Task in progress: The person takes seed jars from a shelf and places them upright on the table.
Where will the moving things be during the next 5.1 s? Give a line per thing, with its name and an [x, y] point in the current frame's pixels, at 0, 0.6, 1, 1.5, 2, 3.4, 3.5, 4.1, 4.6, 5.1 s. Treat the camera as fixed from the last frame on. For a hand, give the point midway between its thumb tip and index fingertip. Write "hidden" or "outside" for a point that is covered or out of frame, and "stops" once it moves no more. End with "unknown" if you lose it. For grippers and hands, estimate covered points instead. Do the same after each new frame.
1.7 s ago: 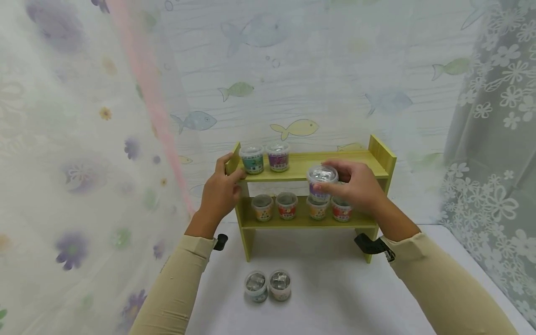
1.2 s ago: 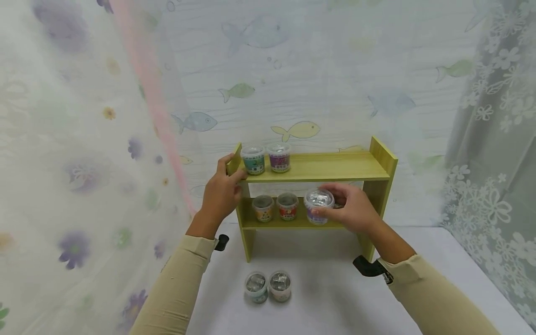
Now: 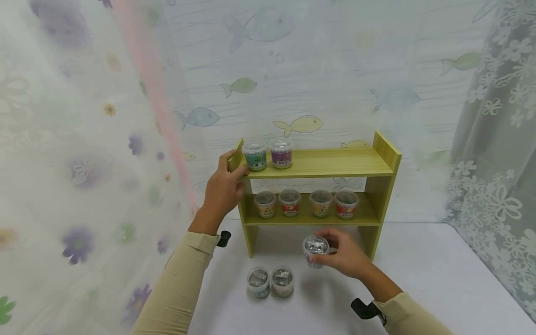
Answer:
purple-label seed jar: [316, 250] [315, 261] [313, 273] [310, 281] [309, 282] stops
right hand: [310, 247] [309, 259] [306, 269] [303, 276] [302, 278] [301, 269] [301, 266] [300, 253] [298, 234] [295, 203]

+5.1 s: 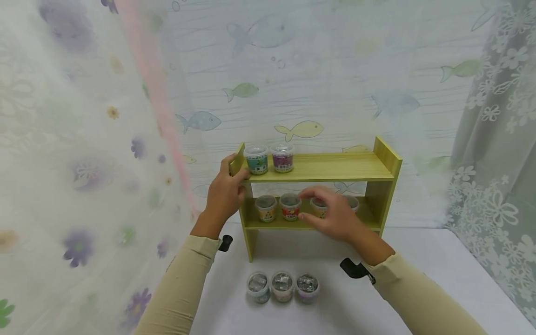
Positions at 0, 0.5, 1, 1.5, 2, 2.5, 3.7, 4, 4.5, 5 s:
purple-label seed jar: [283, 158] [283, 158] [283, 158] [282, 160] [283, 159] [287, 159] [293, 159] [293, 160] [294, 160] [299, 162]
right hand: [296, 206] [294, 148] [286, 143] [284, 145] [281, 148] [285, 148] [288, 148] [287, 149] [288, 149] [293, 152]

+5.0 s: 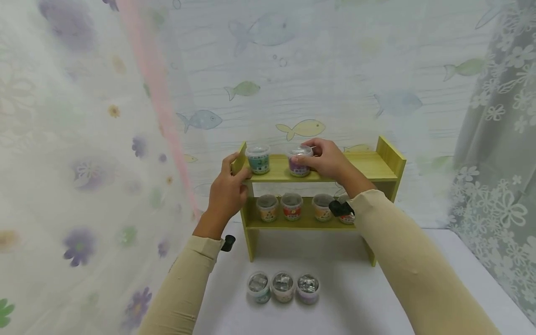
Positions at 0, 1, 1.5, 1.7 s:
purple-label seed jar: [300, 162] [308, 166] [313, 168] [318, 170]
right hand: [294, 152] [303, 158] [309, 159] [313, 160]

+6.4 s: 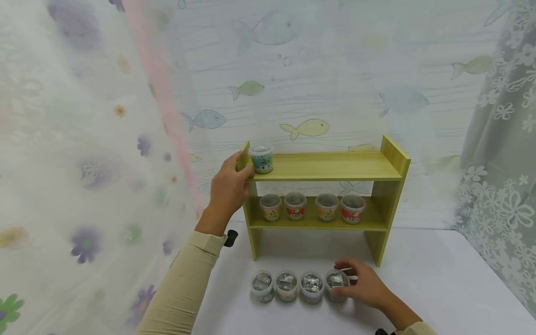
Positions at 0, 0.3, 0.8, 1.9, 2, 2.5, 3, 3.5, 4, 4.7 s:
right hand: [331, 275] [329, 265] [318, 247] [295, 206] [294, 200] [285, 172] [273, 159] [264, 149] stops

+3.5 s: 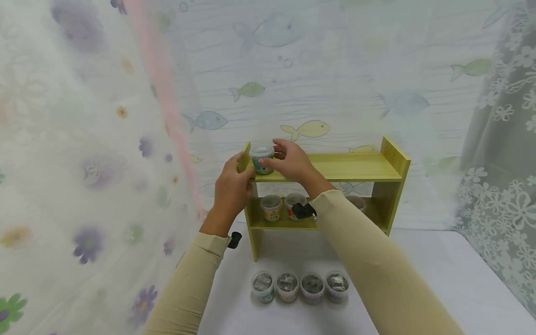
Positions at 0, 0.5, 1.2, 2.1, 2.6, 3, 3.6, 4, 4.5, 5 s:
teal-label seed jar: [263, 160] [265, 160] [270, 160] [283, 164] [296, 165] [306, 166] [318, 166] [327, 170] [341, 185] [349, 222]
right hand: [264, 149] [265, 152] [265, 150] [278, 154] [292, 156] [302, 157] [314, 157] [323, 162] [336, 178] [346, 218]

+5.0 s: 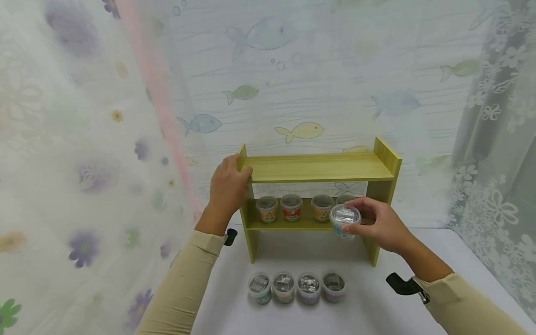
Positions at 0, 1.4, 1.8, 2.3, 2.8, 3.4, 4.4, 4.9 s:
teal-label seed jar: [345, 221] [361, 275] [363, 281] [362, 282] stops
left hand: [243, 175] [256, 174] [254, 173] [254, 171] [252, 180] stops
right hand: [341, 217] [356, 269] [357, 275] [356, 276] [356, 276] [354, 277] [350, 271] [350, 254]

